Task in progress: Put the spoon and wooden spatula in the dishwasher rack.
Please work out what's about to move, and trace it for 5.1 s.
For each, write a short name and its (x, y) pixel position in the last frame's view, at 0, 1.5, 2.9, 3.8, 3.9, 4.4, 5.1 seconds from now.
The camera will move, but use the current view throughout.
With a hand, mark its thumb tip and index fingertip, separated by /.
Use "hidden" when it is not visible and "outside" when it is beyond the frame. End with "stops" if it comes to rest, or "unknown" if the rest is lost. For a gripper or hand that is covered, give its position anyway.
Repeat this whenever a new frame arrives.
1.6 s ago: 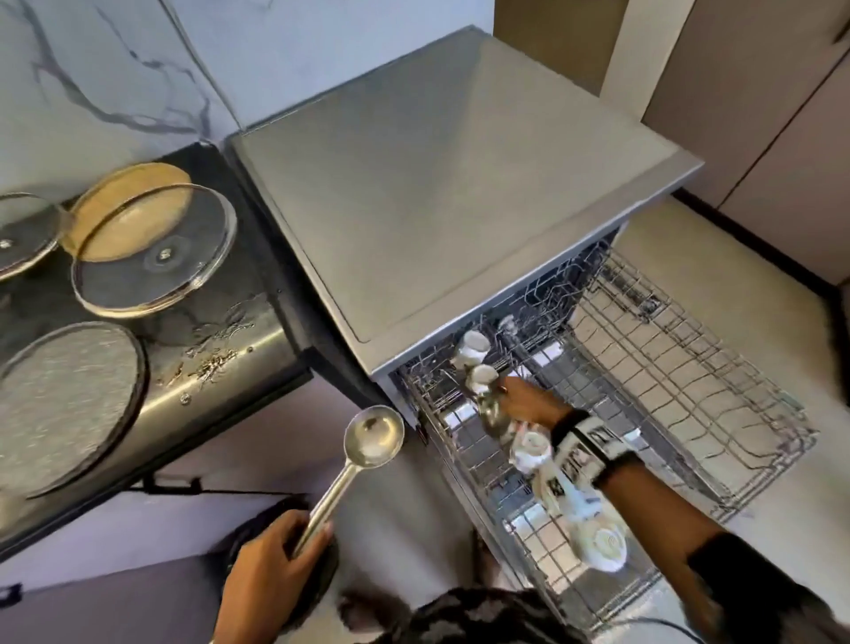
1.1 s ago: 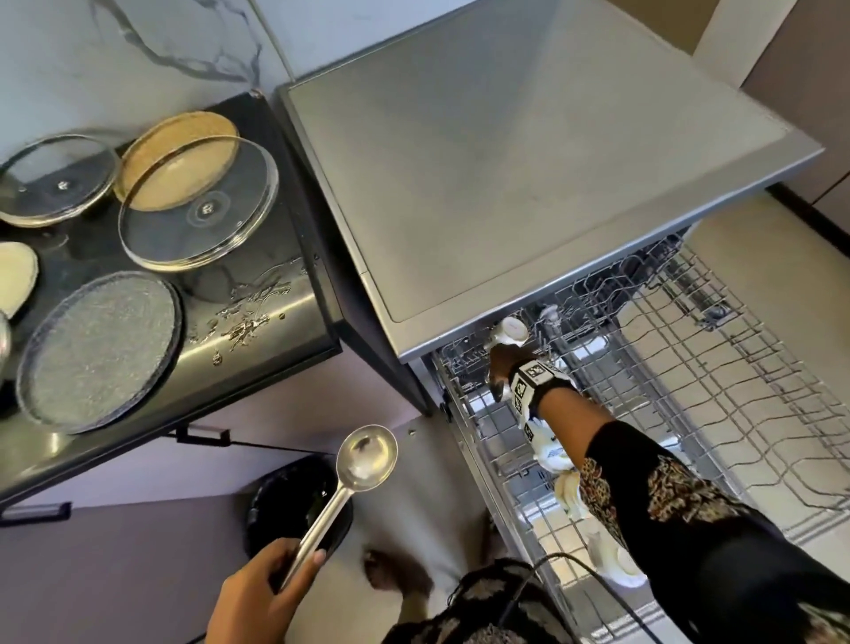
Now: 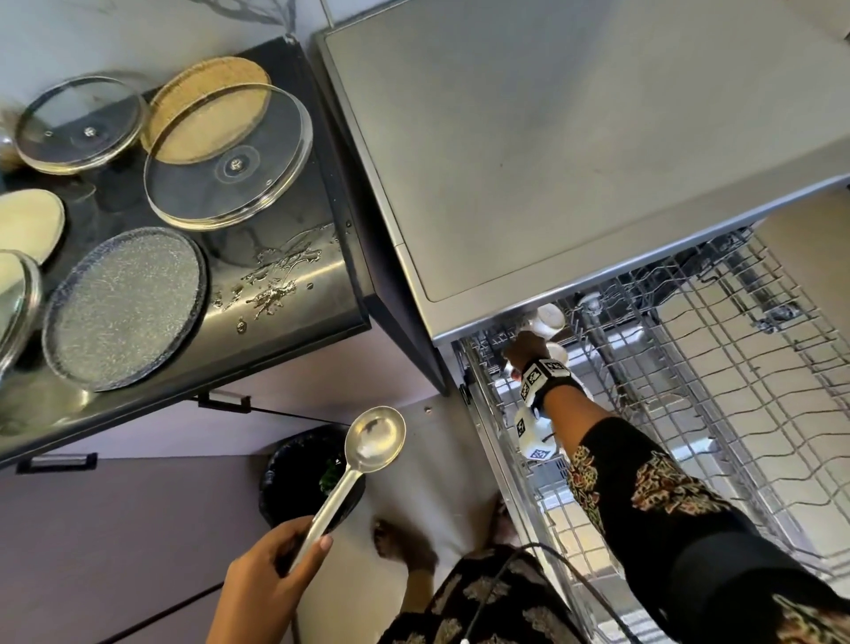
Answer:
round steel ladle spoon: (352, 475) (539, 378) (525, 386) hidden hidden hidden hidden
left hand: (336, 543)/(336, 528) (366, 545)/(377, 520) (350, 547)/(369, 532) (113, 554)/(114, 539) (41, 570)/(20, 559) outside outside
right hand: (506, 354)/(509, 346) (557, 342)/(554, 335) (529, 392)/(523, 390) (324, 415)/(312, 438) (233, 422)/(222, 444) outside outside

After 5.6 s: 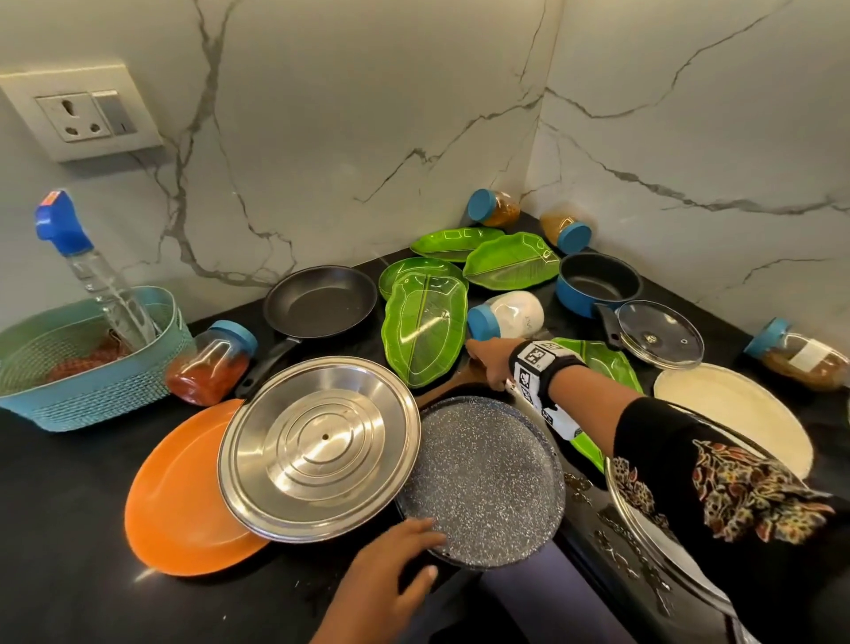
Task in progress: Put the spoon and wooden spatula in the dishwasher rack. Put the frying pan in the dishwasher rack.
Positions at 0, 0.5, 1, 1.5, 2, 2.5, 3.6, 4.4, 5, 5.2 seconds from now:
wooden spatula: (449, 384) (457, 384) (540, 369) outside hidden hidden outside hidden hidden hidden
left hand: (437, 576)/(460, 538) outside/(484, 560) (465, 595)/(475, 562) outside outside outside outside outside outside outside
right hand: (500, 387)/(476, 355) (500, 367)/(492, 353) (618, 382)/(597, 330) unknown

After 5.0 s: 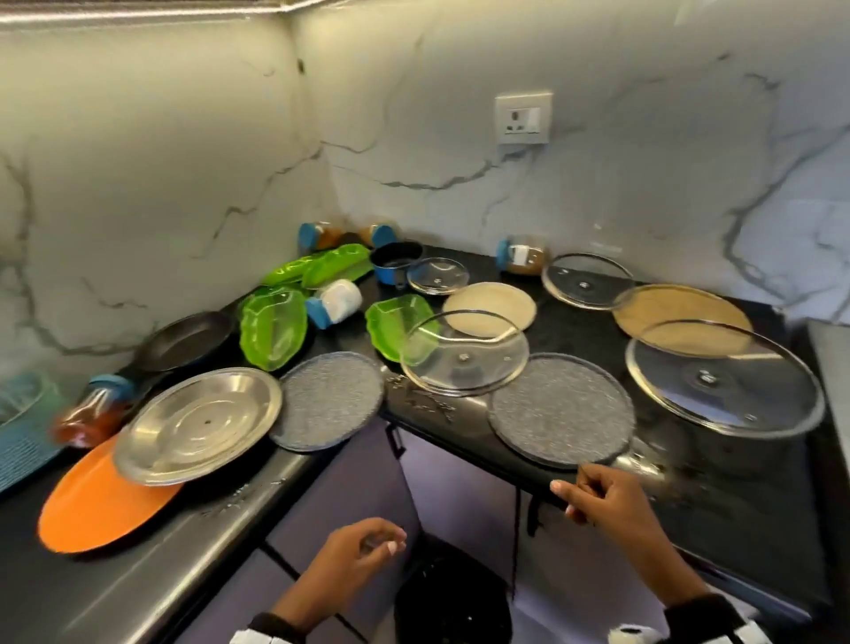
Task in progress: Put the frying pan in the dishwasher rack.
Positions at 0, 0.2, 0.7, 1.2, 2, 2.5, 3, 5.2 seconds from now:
blue saucepan: (396, 262) (396, 262) (396, 262) (395, 256) (332, 200) (263, 226) (289, 224) hidden
blue frying pan with black interior: (183, 343) (183, 343) (183, 343) (183, 343) (183, 343) (186, 339) (196, 299) hidden
left hand: (399, 543)/(417, 545) (315, 502)/(329, 499) (211, 423)/(220, 416) (246, 406)/(254, 395) (166, 375)/(171, 370) (159, 384)/(150, 388) (149, 341)/(146, 346) unknown
right hand: (556, 488)/(598, 502) (445, 450)/(467, 457) (350, 326)/(355, 326) (395, 281)/(398, 286) (357, 212)/(372, 218) (274, 237)/(309, 251) (298, 245)/(325, 261) unknown

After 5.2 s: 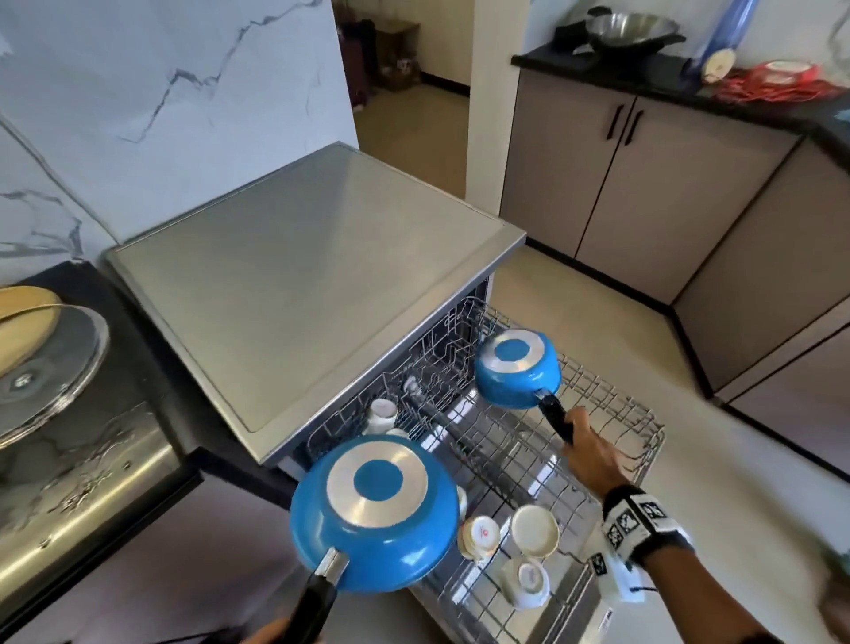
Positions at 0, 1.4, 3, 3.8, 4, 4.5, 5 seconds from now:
blue frying pan with black interior: hidden hidden (471, 410) (510, 433) (504, 438) (505, 448) (506, 450)

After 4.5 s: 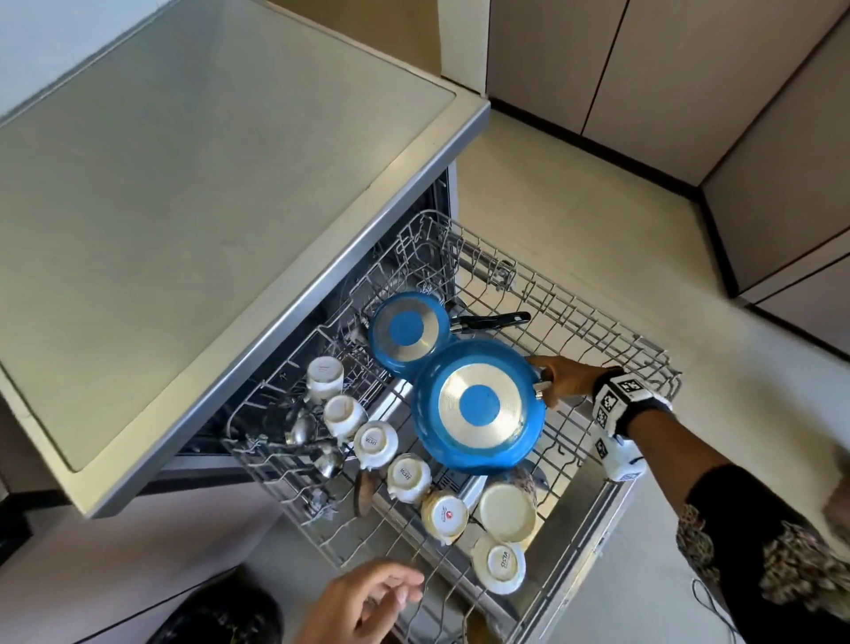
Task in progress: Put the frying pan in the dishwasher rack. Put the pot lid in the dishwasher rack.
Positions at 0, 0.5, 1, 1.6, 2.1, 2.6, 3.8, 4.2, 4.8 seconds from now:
blue frying pan with black interior: (478, 405) (481, 404) (479, 404) (313, 299) stops
upper dishwasher rack: (454, 425) (454, 425) (454, 425) (454, 425) (454, 425) (449, 440) (366, 369) (339, 346) (328, 340)
left hand: (422, 597)/(429, 563) (421, 588)/(429, 542) (421, 587)/(426, 545) (434, 598)/(441, 574) (371, 603)/(373, 595) outside (279, 621)/(292, 622) (283, 624)/(285, 629) (261, 605)/(269, 607)
right hand: (548, 412)/(516, 365) (537, 387)/(529, 352) (527, 393)/(533, 351) (488, 417)/(510, 364) (601, 481)/(620, 462) (554, 537)/(549, 517) (433, 390)/(426, 396) (379, 339)/(361, 351) (320, 309)/(326, 337)

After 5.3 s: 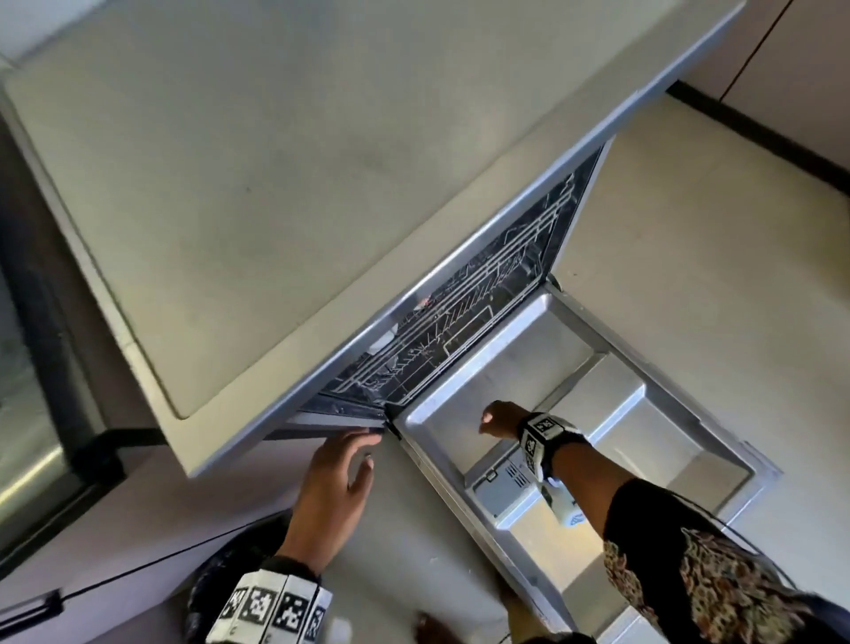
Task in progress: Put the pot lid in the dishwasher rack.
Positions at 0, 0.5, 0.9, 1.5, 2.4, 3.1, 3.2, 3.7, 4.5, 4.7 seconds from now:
lower dishwasher rack: (458, 325) (459, 331) (482, 350) (517, 383) (563, 445) (545, 435) stops
left hand: (371, 458)/(384, 441) (385, 413)/(371, 357) (388, 424)/(371, 358) (401, 423)/(377, 353) (396, 426)/(373, 355) (375, 530)/(378, 509) (316, 557)/(319, 542) outside outside outside
right hand: (476, 428)/(483, 424) (457, 353)/(454, 343) (488, 388)/(492, 380) (564, 510)/(570, 484) (646, 596)/(658, 574) (549, 575)/(546, 564) (514, 585)/(508, 580) outside outside outside

